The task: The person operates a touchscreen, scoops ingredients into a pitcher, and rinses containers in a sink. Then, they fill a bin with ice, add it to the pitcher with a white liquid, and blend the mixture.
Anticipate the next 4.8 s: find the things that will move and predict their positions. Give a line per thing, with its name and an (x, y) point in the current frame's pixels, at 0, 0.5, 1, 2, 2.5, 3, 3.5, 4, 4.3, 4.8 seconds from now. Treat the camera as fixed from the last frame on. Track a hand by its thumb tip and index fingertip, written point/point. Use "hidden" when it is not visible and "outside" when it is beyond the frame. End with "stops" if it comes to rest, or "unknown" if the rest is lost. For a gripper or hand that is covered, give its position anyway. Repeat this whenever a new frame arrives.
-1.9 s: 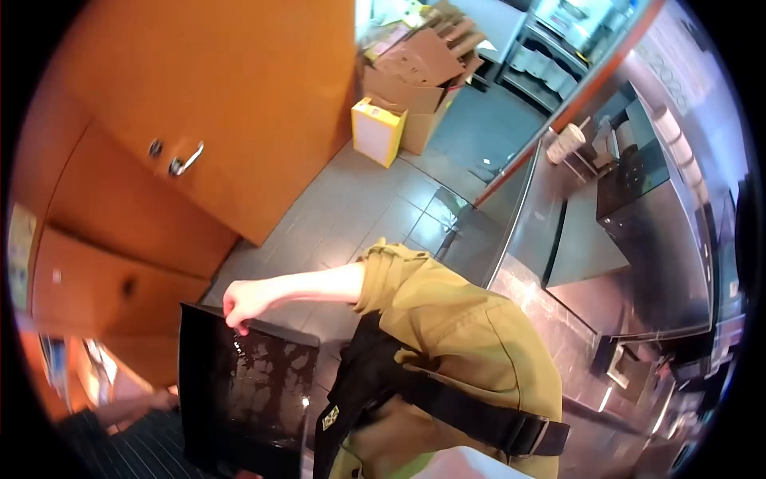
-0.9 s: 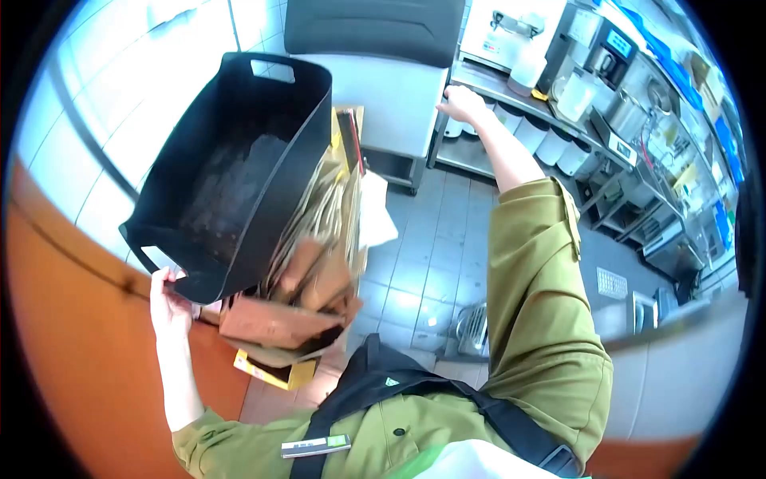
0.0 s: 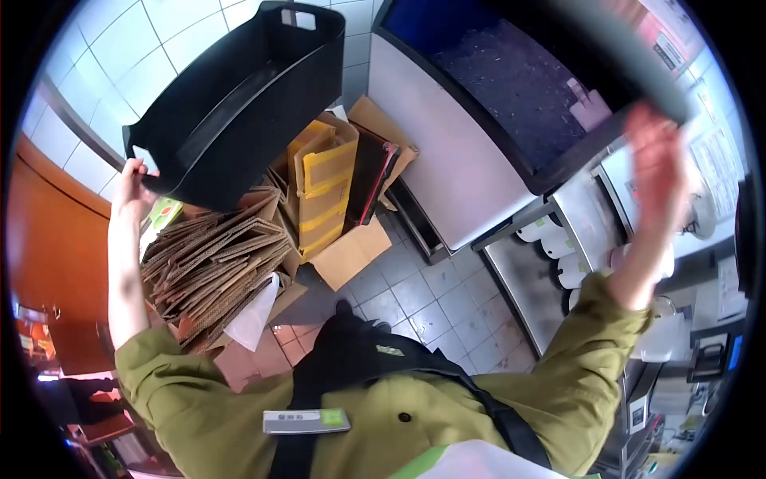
black plastic bin: (239, 108) (296, 92) (318, 103) (325, 114) (327, 108) (324, 98) (322, 108) (321, 109) (312, 93) (316, 109)
dark ice machine lid: (616, 48) (607, 28) outside stops
white ice scoop: (589, 108) (589, 108) (589, 108) (485, 107) (458, 42) (372, 65) (463, 115) (452, 56) (395, 40) (484, 101)
left hand: (137, 159)/(135, 168) (216, 111)/(213, 117) (245, 117)/(243, 125) (244, 111)/(251, 118) (244, 111)/(251, 115) (253, 106)/(260, 110) (244, 113)/(249, 118) (241, 115)/(246, 120) (246, 106)/(250, 108) (243, 115)/(246, 118)

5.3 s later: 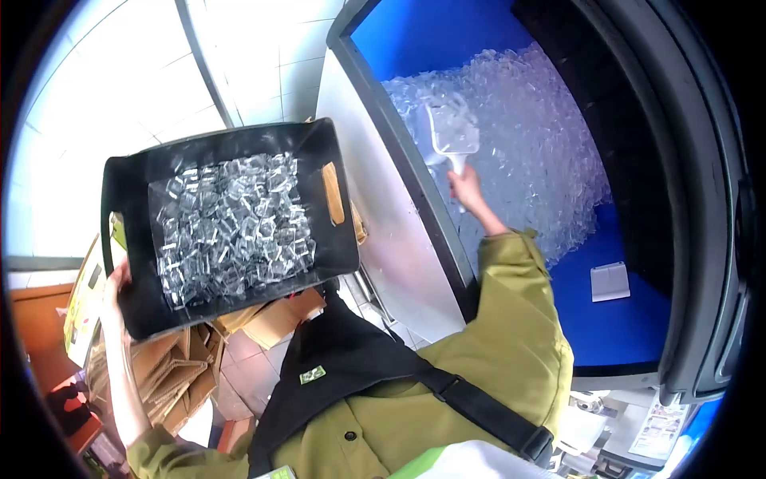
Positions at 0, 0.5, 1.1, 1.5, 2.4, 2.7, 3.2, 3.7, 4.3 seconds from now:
black plastic bin: (230, 228) (210, 235) (233, 222) (235, 225) (231, 226) (235, 224) (225, 233) (228, 232) (232, 229)
white ice scoop: (448, 132) (300, 202) (419, 142) (453, 128) (447, 189) (418, 138) (394, 118) (479, 199) (425, 117)
right hand: (448, 171)/(450, 173) (392, 199)/(379, 176) (418, 160)/(421, 164) (462, 177)/(462, 177) (454, 209)/(454, 208) (418, 164)/(420, 165) (454, 178)/(454, 159) (498, 220)/(499, 220) (431, 162)/(434, 163)

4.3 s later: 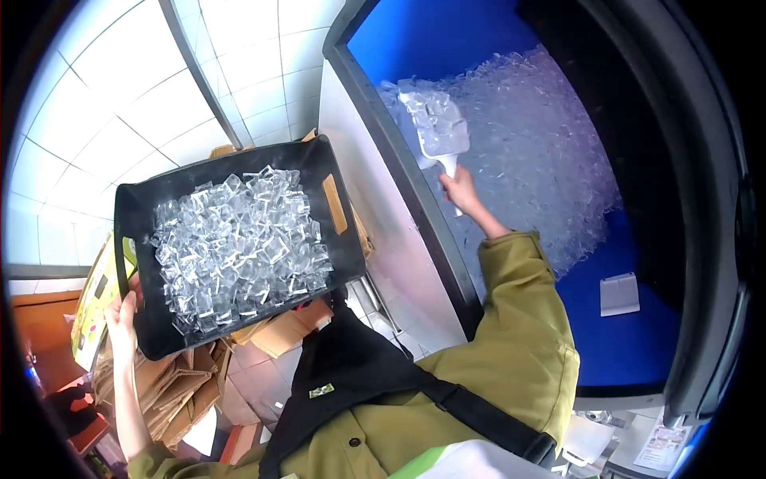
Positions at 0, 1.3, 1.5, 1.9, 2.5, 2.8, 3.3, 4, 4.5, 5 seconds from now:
black plastic bin: (237, 245) (230, 242) (235, 246) (233, 249) (214, 250) (211, 249) (229, 240) (212, 256) (229, 243) (241, 238)
white ice scoop: (436, 127) (428, 140) (427, 142) (440, 129) (489, 143) (463, 135) (434, 128) (278, 231) (460, 213) (416, 134)
left hand: (130, 293)/(134, 280) (136, 288)/(141, 283) (135, 286)/(141, 286) (137, 281)/(144, 288) (138, 281)/(144, 295) (140, 277)/(146, 290) (141, 274)/(147, 290) (141, 278)/(145, 295) (140, 278)/(144, 288) (140, 279)/(145, 288)
right hand: (442, 174)/(446, 175) (416, 180)/(420, 180) (425, 179)/(429, 180) (481, 189)/(486, 184) (530, 201)/(524, 193) (438, 203)/(439, 202) (439, 179)/(442, 177) (368, 210)/(366, 200) (464, 224)/(464, 224) (413, 162)/(415, 166)

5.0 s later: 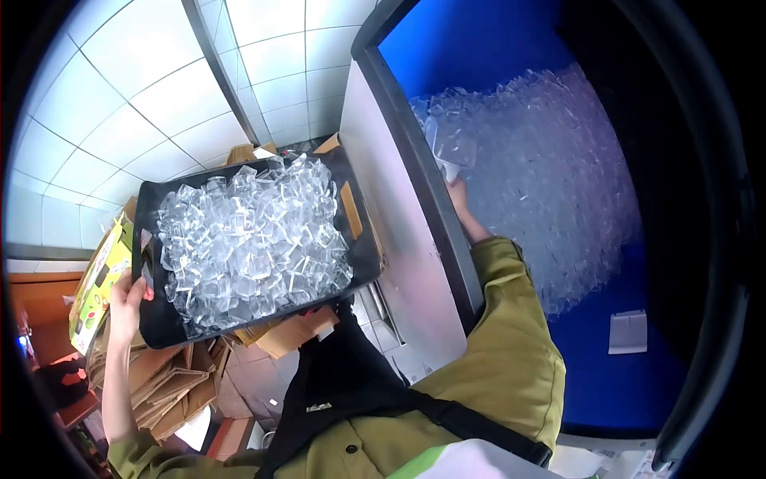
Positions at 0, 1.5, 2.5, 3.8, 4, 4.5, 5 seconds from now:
black plastic bin: (254, 243) (224, 268) (244, 253) (217, 286) (221, 269) (145, 382) outside
dark ice machine lid: (724, 210) (724, 210) hidden outside outside outside hidden
white ice scoop: (448, 146) (372, 172) (641, 409) hidden hidden hidden hidden
left hand: (140, 279)/(145, 289) (141, 288)/(142, 296) (148, 264)/(148, 275) (144, 279)/(150, 286) (145, 277)/(151, 281) (102, 344)/(110, 343) unknown
right hand: (442, 175)/(443, 180) (481, 290)/(487, 234) unknown

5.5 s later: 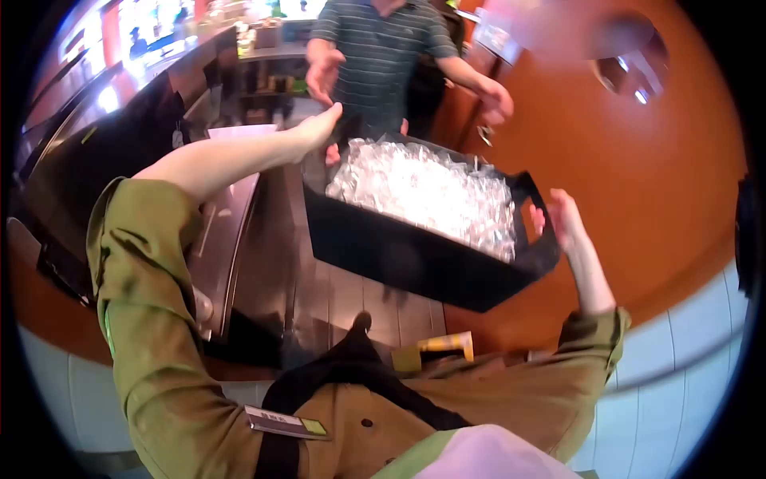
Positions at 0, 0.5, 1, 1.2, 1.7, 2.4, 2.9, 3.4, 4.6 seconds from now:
black plastic bin: (425, 218) (406, 171) (382, 179) (389, 179) (389, 179) hidden hidden hidden hidden
left hand: (338, 106)/(339, 135) (329, 79)/(345, 105) (293, 138)/(281, 146) (261, 219)/(259, 226) (221, 249)/(222, 253) (114, 294)/(112, 298) (92, 333)/(93, 341) (77, 344)/(78, 349) (78, 398)/(78, 395)
right hand: (556, 193)/(539, 211) (514, 146)/(506, 157) (467, 189)/(459, 197) (453, 277)/(446, 285) (263, 278)/(264, 279) (150, 284)/(153, 286) (89, 320)/(90, 322) (80, 309)/(83, 316) (76, 399)/(82, 403)

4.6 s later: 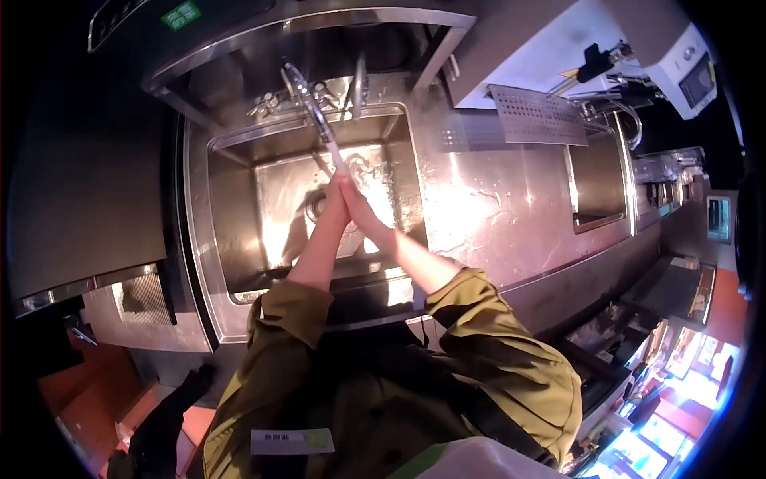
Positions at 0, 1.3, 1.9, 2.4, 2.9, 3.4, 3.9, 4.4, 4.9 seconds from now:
steel refrigerator door: hidden hidden hidden (650, 182) (650, 182) (650, 182) (650, 182) (692, 209) (687, 219)
chrome faucet handle: (266, 105) (305, 89) hidden hidden hidden hidden hidden hidden hidden
left hand: (338, 166)/(349, 171) (332, 114)/(340, 97) (503, 251)/(494, 241) (643, 251)/(642, 240) (646, 264)/(643, 256) (679, 235)/(677, 234) (670, 209)/(669, 210) (679, 211)/(678, 211) (677, 200)/(676, 201)
right hand: (349, 156)/(346, 156) (360, 205)/(360, 208) (568, 295)/(556, 285) (624, 286)/(617, 285) (636, 306)/(634, 306) (669, 266)/(668, 267) (692, 205)/(691, 204) (691, 216)/(690, 214) (695, 230)/(695, 231)

